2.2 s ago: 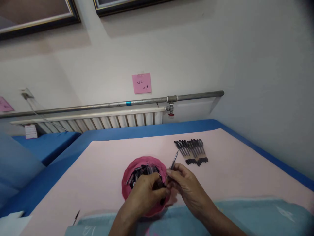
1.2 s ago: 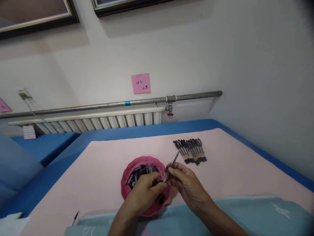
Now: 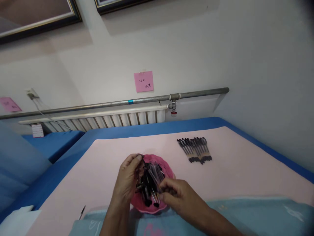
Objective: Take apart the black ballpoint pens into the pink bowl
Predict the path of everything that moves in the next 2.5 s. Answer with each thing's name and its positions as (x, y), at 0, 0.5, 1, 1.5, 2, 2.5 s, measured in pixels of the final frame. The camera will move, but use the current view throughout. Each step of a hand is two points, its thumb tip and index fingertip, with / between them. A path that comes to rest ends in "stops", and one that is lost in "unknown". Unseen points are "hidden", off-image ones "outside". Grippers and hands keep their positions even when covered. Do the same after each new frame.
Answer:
black ballpoint pen: (161, 189) (166, 174) hidden hidden hidden hidden
black ballpoint pen: (184, 149) (184, 149) (183, 148) (178, 150) (174, 153) (168, 159)
left hand: (142, 155)/(140, 158) (143, 159)/(140, 167) unknown
right hand: (162, 194)/(162, 196) (167, 178)/(164, 175) (187, 156)/(183, 155) (185, 158)/(181, 156) (182, 163)/(177, 160) (175, 166)/(172, 164)

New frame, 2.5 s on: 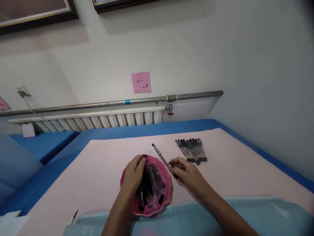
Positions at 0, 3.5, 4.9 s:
black ballpoint pen: (164, 161) (179, 167) (159, 187)
right hand: (171, 168)/(169, 165) (174, 174)/(173, 176) (157, 182)/(157, 187)

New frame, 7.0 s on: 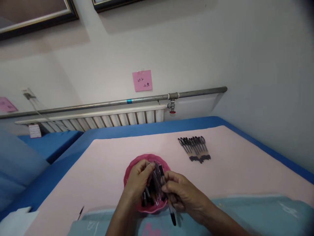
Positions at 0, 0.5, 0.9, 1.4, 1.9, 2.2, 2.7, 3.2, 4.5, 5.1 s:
black ballpoint pen: (167, 193) (163, 184) (169, 181) (171, 170) (172, 169) (173, 167) (173, 169) (163, 191) hidden hidden
black ballpoint pen: (185, 149) (185, 149) (185, 149) (185, 149) (185, 149) (185, 149) (185, 149) (185, 149) (183, 147) (167, 155)
left hand: (154, 161)/(149, 172) (144, 170)/(141, 176) (143, 173)/(144, 178) (167, 185)/(163, 188) (169, 180)/(165, 187) (168, 176)/(166, 189) (155, 180)/(154, 190) (160, 168)/(158, 175) (141, 170)/(140, 179) (147, 161)/(146, 168)
right hand: (164, 189)/(165, 184) (158, 179)/(161, 178) (164, 172)/(167, 175) (169, 161)/(174, 167) (171, 159)/(173, 164) (172, 160)/(172, 162) (173, 160)/(173, 162) (158, 181)/(161, 188) (185, 154)/(181, 152) (174, 163)/(169, 159)

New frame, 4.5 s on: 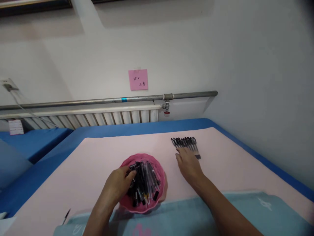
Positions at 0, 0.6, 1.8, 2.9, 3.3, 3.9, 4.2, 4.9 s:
black ballpoint pen: (176, 147) (159, 154) (150, 182) (151, 187) (152, 192) (156, 191) (155, 189) (158, 180)
left hand: (134, 169)/(133, 179) (140, 160)/(139, 167) (142, 159)/(141, 166) (140, 157)/(138, 165) (143, 160)/(141, 167) (129, 161)/(126, 168) (146, 165)/(142, 174) (136, 163)/(133, 167)
right hand: (177, 154)/(173, 152) (167, 163)/(162, 159) (156, 186)/(153, 187) (152, 184)/(151, 185) (151, 192)/(153, 190) (155, 190)/(157, 187) (153, 187)/(154, 188) (156, 177)/(158, 176)

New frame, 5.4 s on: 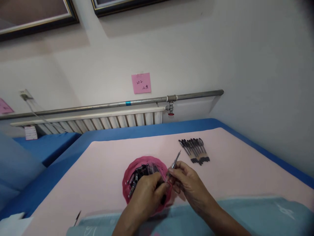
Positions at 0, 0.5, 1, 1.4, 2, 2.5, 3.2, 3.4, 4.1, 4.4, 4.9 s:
black ballpoint pen: (172, 168) (172, 169) (172, 168) (179, 163) (163, 189) (160, 187) (161, 179) hidden hidden hidden hidden
black ballpoint pen: (186, 151) (186, 151) (186, 151) (186, 151) (186, 151) (186, 151) (186, 151) (186, 151) (183, 151) (180, 148) (158, 189)
clear and black pen cap: hidden hidden hidden hidden hidden hidden hidden hidden (178, 145) (174, 141) (127, 161)
left hand: (167, 182)/(165, 189) (167, 180)/(167, 193) (169, 184)/(166, 193) (155, 178)/(153, 189) (152, 167)/(151, 173) (152, 165)/(151, 168) (140, 162)/(140, 166) (140, 165)/(141, 166) (145, 170)/(146, 175) (145, 166)/(146, 171) (129, 154)/(130, 162)
right hand: (168, 167)/(173, 171) (169, 167)/(173, 170) (168, 168)/(171, 171) (177, 162)/(178, 161) (160, 188)/(162, 187) (159, 197)/(160, 198) (161, 183)/(156, 173) (173, 168)/(170, 167) (192, 159)/(191, 160) (189, 159)/(185, 161) (171, 198)/(166, 195)

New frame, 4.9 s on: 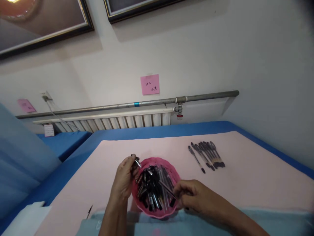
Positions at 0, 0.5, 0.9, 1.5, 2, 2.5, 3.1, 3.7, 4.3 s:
black ballpoint pen: (169, 191) (170, 179) (168, 189) (168, 195) (172, 198) (172, 199) (179, 198) (176, 196) (174, 199)
left hand: (139, 154)/(139, 162) (150, 165)/(149, 172) (156, 163)/(156, 167) (156, 163)/(154, 168) (159, 165)/(160, 170) (160, 166)/(158, 171) (144, 161)/(139, 171) (160, 168)/(157, 178) (150, 159)/(146, 167)
right hand: (181, 202)/(175, 198) (180, 194)/(178, 191) (176, 204)/(170, 198) (169, 202)/(169, 199) (167, 194)/(168, 198) (167, 198)/(170, 198) (173, 198)/(176, 196) (169, 191)/(174, 193) (172, 203)/(174, 202)

